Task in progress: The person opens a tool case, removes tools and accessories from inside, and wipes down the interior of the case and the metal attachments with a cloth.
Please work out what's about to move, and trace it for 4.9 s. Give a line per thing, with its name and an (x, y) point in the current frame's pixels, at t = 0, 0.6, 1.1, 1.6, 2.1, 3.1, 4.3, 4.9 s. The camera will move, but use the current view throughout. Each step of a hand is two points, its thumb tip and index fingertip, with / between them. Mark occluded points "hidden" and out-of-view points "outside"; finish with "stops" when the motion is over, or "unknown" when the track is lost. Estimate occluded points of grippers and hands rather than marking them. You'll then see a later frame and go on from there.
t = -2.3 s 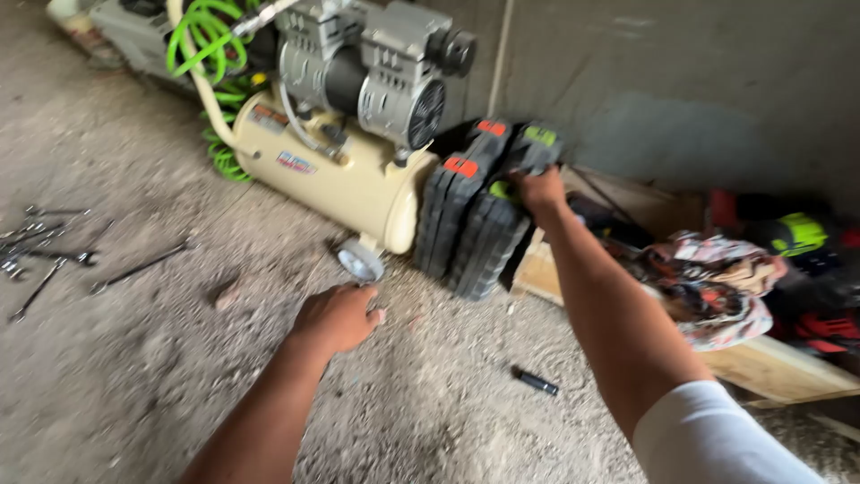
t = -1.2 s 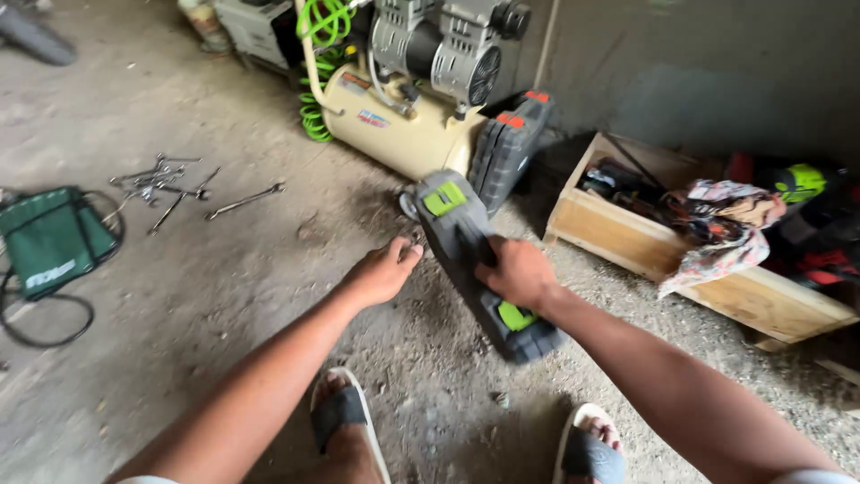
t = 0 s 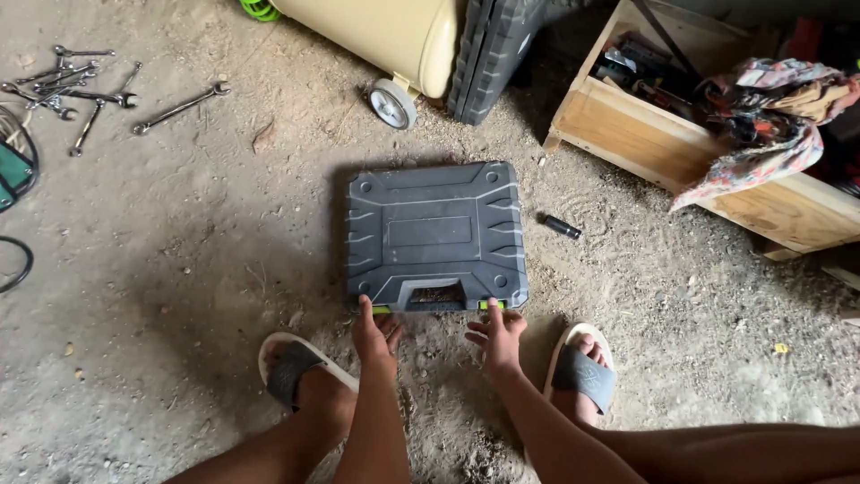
left hand: (363, 299)/(375, 308) (370, 280)/(334, 293) (366, 293)/(367, 301) (375, 296)/(355, 311) (360, 304)/(370, 313) (380, 303)/(365, 311) (382, 308)/(368, 307) (390, 318)/(358, 310)
right hand: (494, 301)/(503, 309) (518, 279)/(526, 287) (514, 290)/(523, 290) (514, 290)/(523, 288) (514, 294)/(523, 292) (495, 295)/(512, 304) (496, 301)/(494, 310) (458, 321)/(465, 315)

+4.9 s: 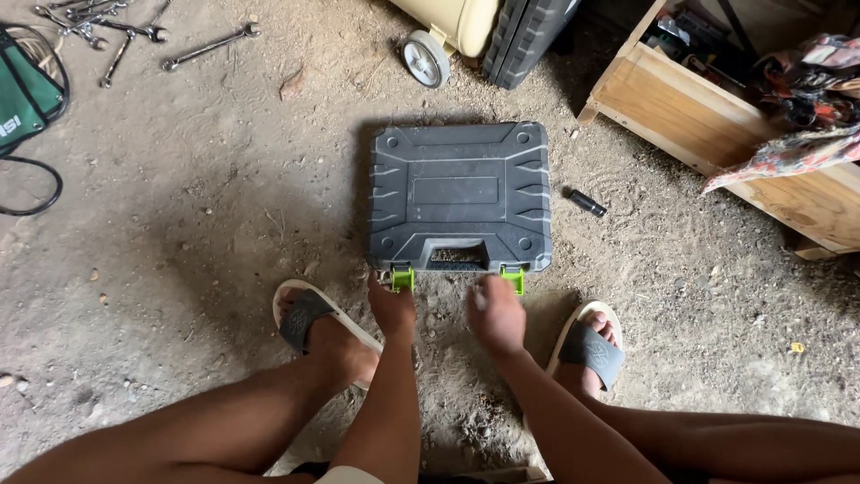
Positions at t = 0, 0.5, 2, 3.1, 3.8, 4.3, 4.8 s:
gray tool case with green latches: (460, 196) (463, 198) (493, 159) stops
clear plastic bag with green manual: hidden hidden (513, 199) (517, 158) (497, 156) (505, 121) (522, 137)
left hand: (403, 280)/(372, 268) (367, 284)/(350, 276) (483, 292)/(477, 277) (469, 171)/(469, 164) (436, 128)/(460, 150) (455, 142)/(456, 128) (422, 108)/(499, 113)
right hand: (472, 290)/(480, 285) (462, 275)/(458, 259) (540, 2)/outside (582, 175)/(557, 161) (542, 198)/(537, 170) (597, 161)/(588, 128) (608, 144)/(619, 154)

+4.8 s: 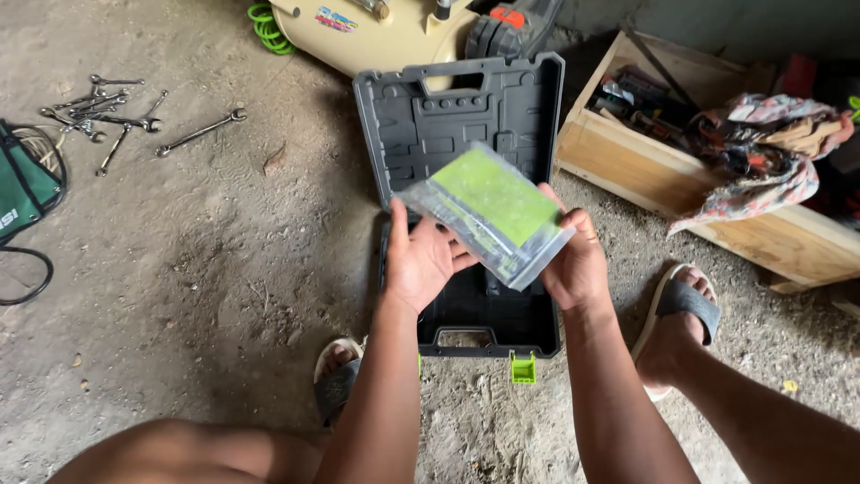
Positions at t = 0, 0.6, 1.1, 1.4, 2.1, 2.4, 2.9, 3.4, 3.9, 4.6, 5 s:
clear plastic bag with green manual: (486, 212) (494, 212) (482, 189) (489, 193) (475, 205) (474, 185) (495, 181) (493, 178) (498, 193) (507, 194) (499, 224)
left hand: (390, 205)/(460, 197) (416, 221)/(449, 196) (415, 219)/(438, 194) (425, 225)/(444, 202) (432, 239)/(440, 235) (429, 226)/(438, 219) (440, 222)/(457, 216) (461, 241)/(459, 212) (449, 224)/(461, 215) (461, 223)/(466, 222) (463, 227)/(465, 221)
right hand: (558, 216)/(568, 225) (569, 215)/(576, 212) (558, 213)/(517, 202) (512, 229)/(509, 217) (547, 227)/(525, 222) (521, 243)/(515, 227) (534, 231)/(529, 222) (535, 227)/(532, 217) (538, 219)/(532, 212) (539, 204)/(542, 200) (552, 200)/(555, 188)

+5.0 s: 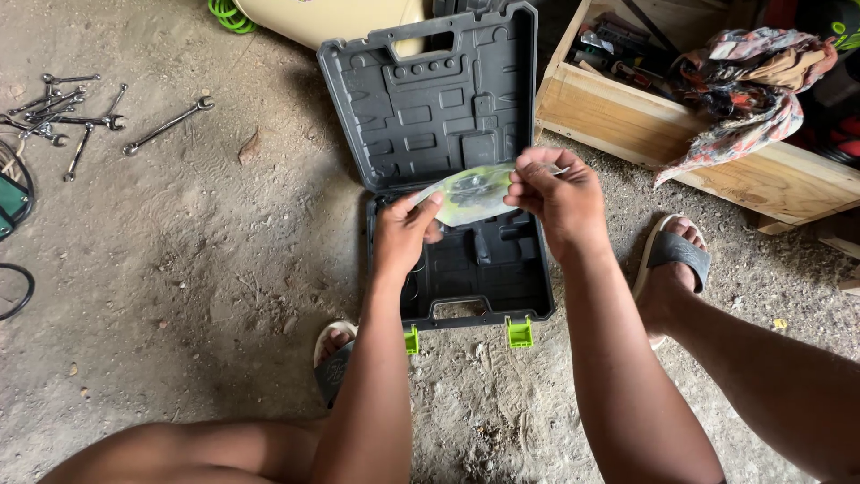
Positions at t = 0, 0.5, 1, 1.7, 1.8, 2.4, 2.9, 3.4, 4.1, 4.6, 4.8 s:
clear plastic bag with green manual: (477, 192) (480, 211) (475, 191) (465, 178) (467, 165) (474, 144) (495, 156) (504, 155) (510, 150) (540, 103) (471, 115)
left hand: (438, 199)/(441, 192) (423, 180)/(436, 185) (401, 171)/(415, 178) (376, 159)/(397, 158) (408, 174)/(420, 174) (427, 187)/(448, 193) (464, 237)/(476, 229) (467, 232)/(472, 223) (461, 226)/(465, 228) (433, 238)/(440, 241) (418, 240)/(420, 236)
right hand: (528, 162)/(531, 148) (541, 150)/(529, 157) (573, 146)/(559, 148) (523, 192)/(515, 189) (529, 181)/(521, 179) (543, 158)/(531, 155) (550, 180)/(549, 169) (560, 175)/(558, 169) (564, 172)/(562, 163) (586, 141)/(589, 135) (521, 109)/(517, 96)

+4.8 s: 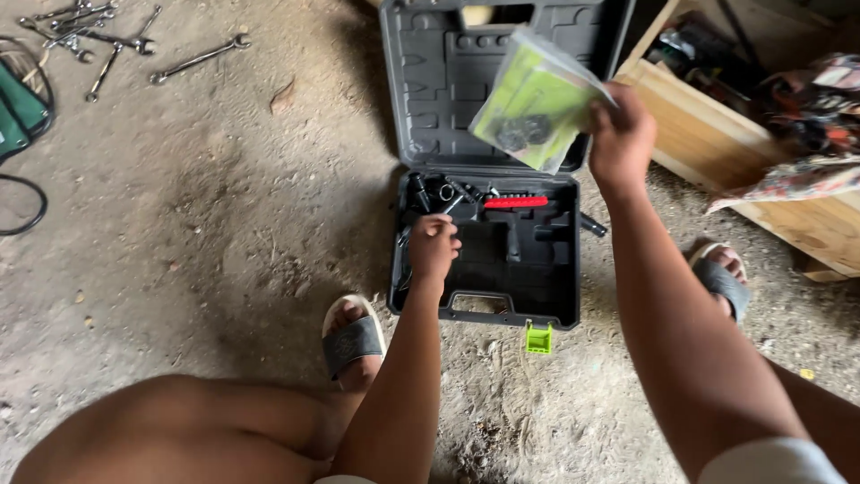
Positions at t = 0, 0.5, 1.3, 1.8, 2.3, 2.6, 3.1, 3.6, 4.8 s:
clear plastic bag with green manual: (540, 102) (510, 105) stops
red socket holder with sockets: (515, 202) (515, 202) (515, 202) (515, 202) (507, 214) (517, 205) (421, 167) (448, 160) (451, 173)
small metal socket adapter: hidden hidden hidden hidden hidden hidden (508, 191) hidden (503, 140)
left hand: (454, 226)/(455, 221) (371, 240)/(366, 237) (454, 197)/(451, 181) (496, 129)/(490, 120) (455, 193)/(442, 188) (451, 192)/(435, 182) (424, 147)/(422, 149) (439, 143)/(455, 133) (451, 156)/(467, 149)
right hand: (597, 104)/(596, 89) (563, 128)/(601, 80) (629, 253)/(638, 249) (573, 232)/(575, 235) (523, 223)/(536, 202) (523, 219)/(534, 210) (440, 229)/(448, 202) (488, 208)/(491, 204) (525, 152)/(516, 144)

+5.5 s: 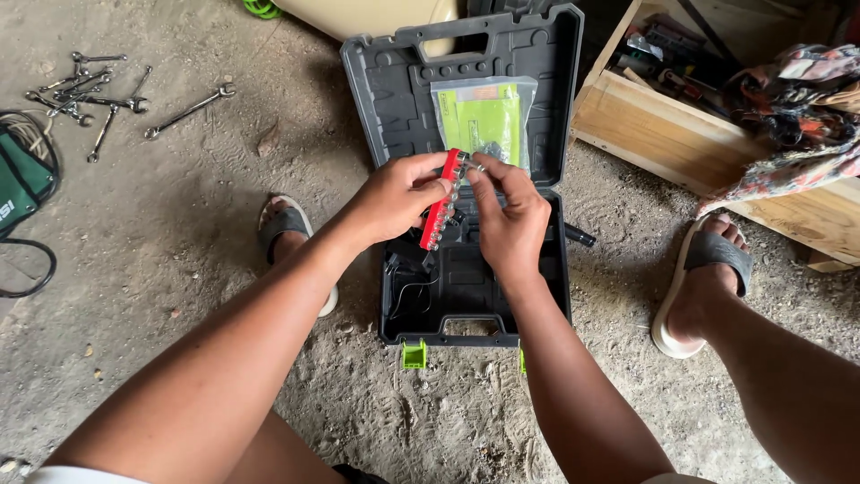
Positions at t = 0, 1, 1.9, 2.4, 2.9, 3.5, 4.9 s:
red socket holder with sockets: (442, 200) (512, 226) (543, 228) (576, 228) (553, 228) (526, 217) (636, 248)
small metal socket adapter: (474, 165) (512, 167) (534, 161) (536, 163) (560, 174) (541, 186) (582, 201)
left hand: (446, 188)/(458, 163) (485, 188)/(491, 155) (496, 178)/(499, 174) (502, 178)/(508, 171) (497, 167)/(507, 165) (473, 156)/(494, 160) (538, 205)/(548, 181)
right hand: (472, 176)/(480, 159) (508, 174)/(516, 160) (538, 163)/(531, 156) (520, 169)/(535, 169) (546, 173)/(559, 167) (548, 181)/(534, 167) (570, 206)/(573, 202)

